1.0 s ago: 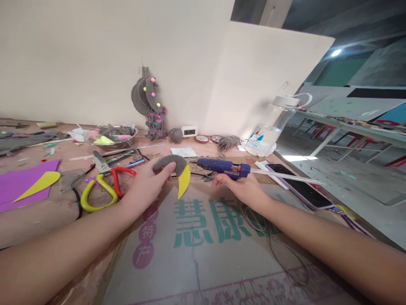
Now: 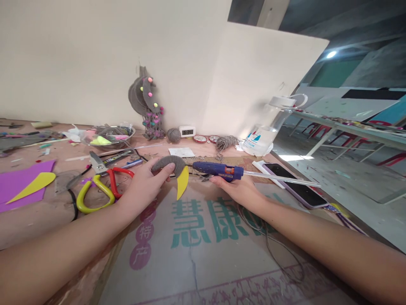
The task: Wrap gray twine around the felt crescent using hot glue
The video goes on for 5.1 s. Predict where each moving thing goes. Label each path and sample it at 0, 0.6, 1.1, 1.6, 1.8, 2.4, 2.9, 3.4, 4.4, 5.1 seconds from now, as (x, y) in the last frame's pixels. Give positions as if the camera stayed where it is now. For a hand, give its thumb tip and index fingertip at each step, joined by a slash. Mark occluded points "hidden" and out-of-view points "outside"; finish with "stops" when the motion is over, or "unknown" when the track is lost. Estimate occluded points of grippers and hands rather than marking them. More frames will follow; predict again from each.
yellow felt crescent partly wrapped in gray twine: (180, 165) (180, 165) (180, 166) (182, 168) (184, 170) (186, 174) (186, 171) (187, 177) (186, 175) (191, 177)
blue hot glue gun: (218, 170) (218, 169) (218, 169) (219, 163) (233, 140) (193, 142) stops
gray twine strand: (254, 220) (254, 220) (254, 220) (254, 220) (254, 220) (254, 220) (254, 220) (253, 222) (257, 228) (259, 231)
left hand: (175, 165)/(175, 167) (175, 165)/(176, 166) (176, 165)/(175, 168) (178, 167)/(179, 168) (179, 169)/(181, 171) (181, 170)/(181, 174) (182, 170)/(182, 173) (183, 173)/(182, 169) (184, 171)/(182, 169) (184, 171)/(182, 179)
right hand: (210, 176)/(208, 173) (210, 176)/(209, 173) (210, 176)/(210, 174) (214, 168)/(218, 180) (225, 147)/(218, 162) (196, 142)/(197, 142) (208, 152)/(200, 148) (203, 178)/(204, 181) (211, 168)/(207, 164) (201, 182)/(201, 189)

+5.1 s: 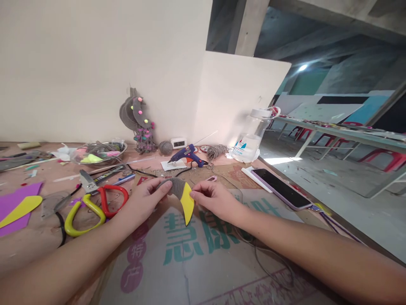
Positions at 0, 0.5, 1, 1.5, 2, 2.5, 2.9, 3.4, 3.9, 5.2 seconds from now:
yellow felt crescent partly wrapped in gray twine: (181, 189) (180, 190) (181, 191) (182, 180) (176, 191) (173, 183) (177, 184) (173, 183) (175, 183) (170, 185)
blue hot glue gun: (186, 153) (186, 153) (186, 153) (186, 153) (186, 153) (186, 153) (186, 153) (186, 153) (184, 153) (202, 197)
left hand: (173, 184)/(173, 192) (175, 185)/(176, 186) (176, 185)/(176, 188) (169, 178)/(167, 175) (170, 181)/(168, 199) (171, 183)/(168, 194) (174, 185)/(171, 194) (172, 182)/(170, 190) (173, 182)/(170, 192) (168, 183)/(163, 194)
right hand: (191, 193)/(192, 200) (191, 192)/(192, 199) (195, 187)/(192, 169) (193, 191)/(199, 195) (196, 200)/(195, 200) (196, 203)/(193, 194) (196, 180)/(199, 184) (210, 165)/(209, 163) (187, 161)/(188, 156) (198, 203)/(200, 197)

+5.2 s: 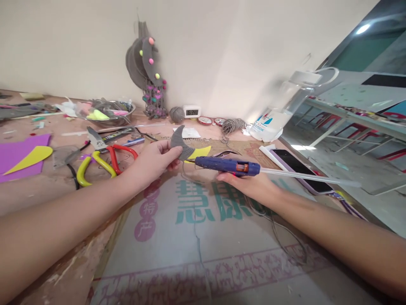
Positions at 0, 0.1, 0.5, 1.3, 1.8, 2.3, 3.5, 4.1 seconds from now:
blue hot glue gun: (227, 165) (226, 165) (223, 165) (223, 165) (223, 166) (225, 165) (231, 159) (231, 158)
right hand: (216, 173)/(217, 168) (215, 173)/(216, 167) (213, 174)/(215, 168) (213, 173)/(215, 169) (212, 175)/(214, 169) (214, 173)/(215, 167) (220, 165)/(219, 158) (222, 164)/(221, 159)

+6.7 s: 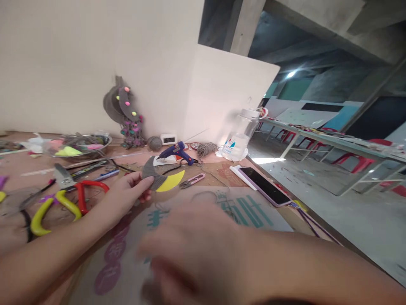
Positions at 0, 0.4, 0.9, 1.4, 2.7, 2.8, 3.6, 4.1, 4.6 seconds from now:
yellow felt crescent partly wrapped in gray twine: (156, 180) (153, 176) (160, 188) (164, 187) (167, 185) (165, 187) (162, 189) (162, 177) (163, 174)
gray twine strand: (227, 199) (227, 199) (235, 238) (231, 233) (227, 221) stops
left hand: (157, 178)/(152, 187) (154, 174)/(150, 184) (157, 183)/(160, 170) (166, 198)/(166, 185) (165, 192)/(161, 189) (160, 185)/(161, 189) (152, 181)/(162, 185) (153, 174)/(153, 186) (156, 177)/(157, 186)

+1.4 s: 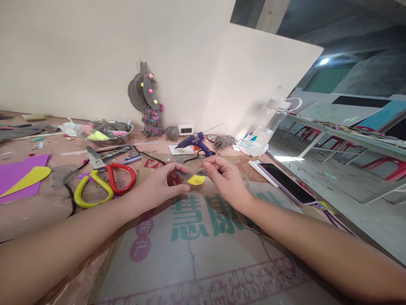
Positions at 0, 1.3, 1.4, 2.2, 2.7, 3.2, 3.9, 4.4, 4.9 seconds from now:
yellow felt crescent partly wrapped in gray twine: (188, 176) (190, 175) (189, 176) (186, 177) (185, 166) (187, 163) (188, 164) (187, 164) (186, 176)
gray twine strand: (254, 227) (249, 215) (248, 215) (250, 217) (251, 217) (251, 217) (251, 217) (251, 218) (248, 215)
left hand: (191, 187)/(190, 174) (190, 181)/(186, 178) (186, 174)/(185, 177) (178, 169)/(186, 173) (179, 162)/(178, 174) (182, 166)/(181, 174) (183, 168)/(180, 176) (175, 163)/(176, 172) (183, 167)/(179, 178)
right hand: (205, 163)/(201, 168) (203, 172)/(202, 174) (202, 172)/(202, 176) (200, 177)/(199, 182) (197, 179)/(202, 184) (198, 176)/(203, 182) (197, 178)/(202, 183) (197, 178)/(203, 183) (201, 176)/(201, 182)

